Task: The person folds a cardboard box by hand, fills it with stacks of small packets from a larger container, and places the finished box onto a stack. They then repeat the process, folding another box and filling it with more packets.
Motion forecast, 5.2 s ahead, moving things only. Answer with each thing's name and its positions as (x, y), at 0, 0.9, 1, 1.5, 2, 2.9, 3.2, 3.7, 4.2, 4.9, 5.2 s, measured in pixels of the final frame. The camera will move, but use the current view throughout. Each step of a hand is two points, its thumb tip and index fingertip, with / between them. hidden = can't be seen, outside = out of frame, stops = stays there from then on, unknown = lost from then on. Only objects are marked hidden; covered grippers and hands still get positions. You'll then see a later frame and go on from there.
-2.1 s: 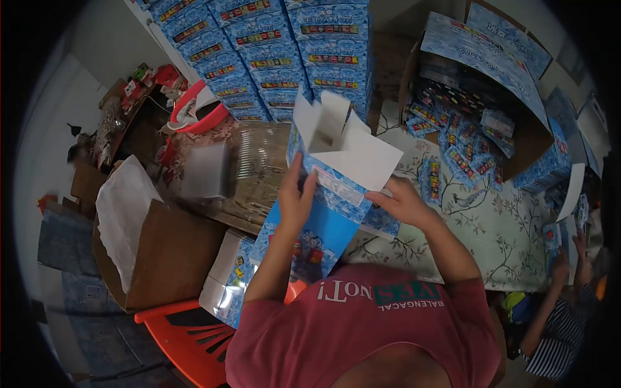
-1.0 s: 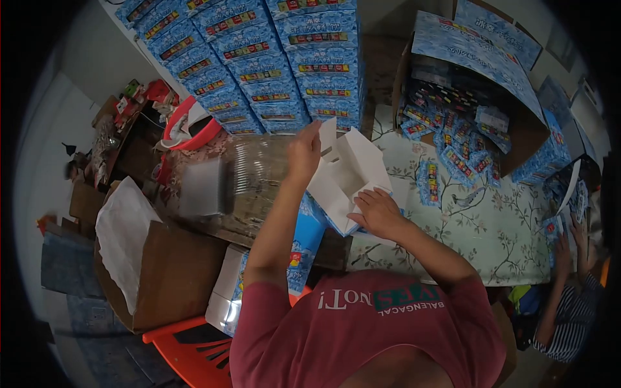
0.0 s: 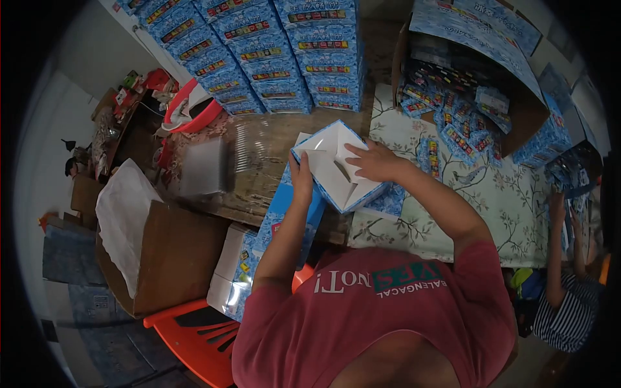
blue cardboard display box with white interior: (340, 170) (345, 182) (356, 164) (339, 152) (338, 146) (319, 158) (311, 158) (330, 144) stops
clear ribbed plastic insert: (251, 147) (251, 147) (251, 147) (252, 142) (340, 129) (320, 161) (313, 162) (316, 154) stops
stack of small blue packets: hidden hidden hidden hidden hidden (424, 84) (433, 91) (426, 165) (419, 180) (428, 182) (427, 182)
left hand: (304, 153)/(297, 146) (305, 197)/(319, 190) (289, 179)/(297, 177) (266, 147)/(263, 154) (349, 156)/(343, 161) (341, 174)/(334, 147) (334, 178)/(328, 147) (418, 160)/(415, 163) (419, 166)/(413, 163) (421, 175)/(417, 161) (419, 176)/(410, 160)
right hand: (359, 177)/(347, 161) (401, 193)/(397, 180) (399, 188)/(396, 177) (377, 153)/(379, 141) (380, 153)/(381, 145) (416, 78)/(418, 66) (428, 98)/(425, 84) (420, 197)/(431, 174) (418, 183)/(424, 177) (449, 187)/(459, 174) (458, 177)/(471, 163)

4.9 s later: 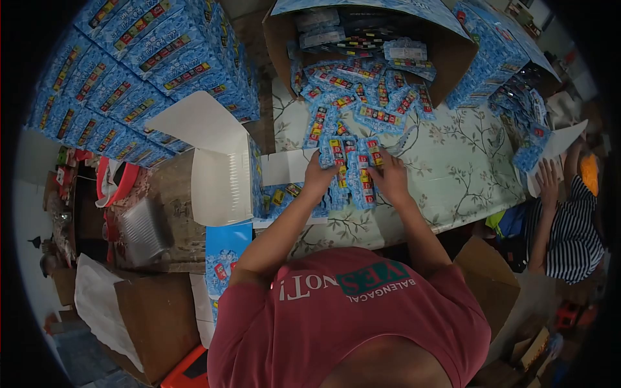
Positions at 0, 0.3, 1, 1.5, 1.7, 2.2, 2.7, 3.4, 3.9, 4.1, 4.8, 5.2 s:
blue cardboard display box with white interior: (225, 182) (225, 182) (225, 182) (225, 182) (225, 182) (225, 182) (225, 182) (225, 182) (218, 185) (226, 185) (235, 179) (247, 174)
stack of small blue packets: (350, 170) (350, 169) (344, 171) (352, 177) (355, 178) (341, 167) (351, 181) (369, 186) (277, 152) (197, 172) (245, 205) (253, 200)
left hand: (339, 166)/(331, 151) (338, 167)/(324, 152) (354, 183)/(332, 148) (360, 199)/(341, 159) (351, 195)/(344, 162) (350, 202)/(342, 162) (338, 211)/(342, 173) (364, 206)/(352, 157) (188, 198)/(178, 196) (197, 206)/(201, 202) (205, 201)/(209, 193) (214, 202)/(218, 196)
right hand: (376, 167)/(383, 148) (384, 151)/(394, 131) (355, 183)/(359, 175) (345, 152)/(345, 129) (355, 157)/(358, 137) (364, 178)/(358, 176) (361, 158)/(357, 161) (381, 207)/(381, 169) (290, 178)/(295, 133) (215, 190)/(207, 152) (226, 218)/(232, 193) (230, 214)/(239, 190)

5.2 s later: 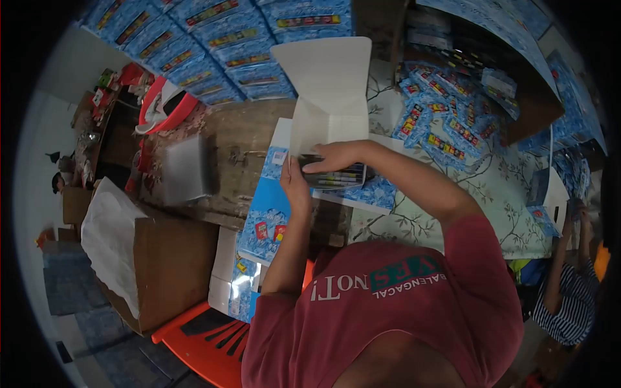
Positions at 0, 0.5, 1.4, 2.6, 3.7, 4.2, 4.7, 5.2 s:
blue cardboard display box with white interior: (330, 144) (303, 139) (297, 141) stops
stack of small blue packets: (333, 173) (307, 164) stops
stack of small blue packets: hidden hidden (475, 78) (431, 198) (430, 206) (427, 201) (422, 202) (424, 183)
left hand: (290, 161)/(293, 156) (265, 161)/(264, 157) (409, 151)/(406, 139) (439, 200)/(438, 157) (433, 185)/(430, 169) (423, 169)/(421, 159) (419, 135)/(412, 135) (416, 195)/(409, 147)
right hand: (307, 179)/(317, 157) (436, 80)/(444, 68) (465, 86)/(463, 78) (444, 204)/(437, 211) (444, 212)/(435, 208) (442, 210)/(433, 208) (442, 211)/(433, 208) (445, 195)/(433, 190)

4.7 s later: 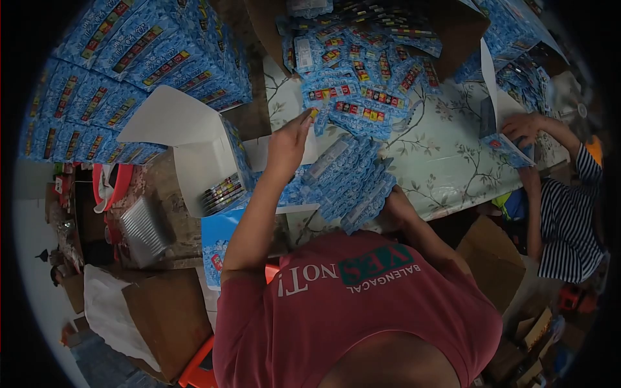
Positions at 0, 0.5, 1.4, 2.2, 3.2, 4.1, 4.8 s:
stack of small blue packets: (353, 182) (341, 166) (352, 161) (316, 182) (334, 167) (178, 163) (202, 180)
left hand: (309, 123)/(308, 123) (333, 183)/(310, 136) (348, 196)/(333, 149) (320, 214)/(273, 174) (335, 191)/(297, 152) (220, 193)/(212, 188) (223, 196)/(215, 188)
right hand: (378, 184)/(369, 183) (370, 168)/(359, 167) (381, 138)/(383, 127) (337, 191)/(325, 148) (357, 186)/(351, 138) (202, 169)/(191, 135) (199, 171)/(200, 149)

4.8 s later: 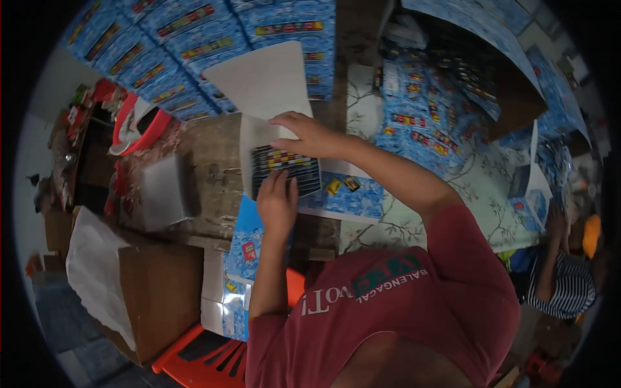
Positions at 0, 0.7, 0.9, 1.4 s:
thin stack of small blue packets: hidden (402, 176) (365, 138) (267, 129)
left hand: (294, 183)/(288, 172) (390, 185)/(376, 151) (325, 161)/(318, 144) (291, 160)/(280, 146)
right hand: (282, 149)/(283, 127) (412, 178)/(416, 169) (380, 136)/(385, 131) (277, 127)/(277, 118)

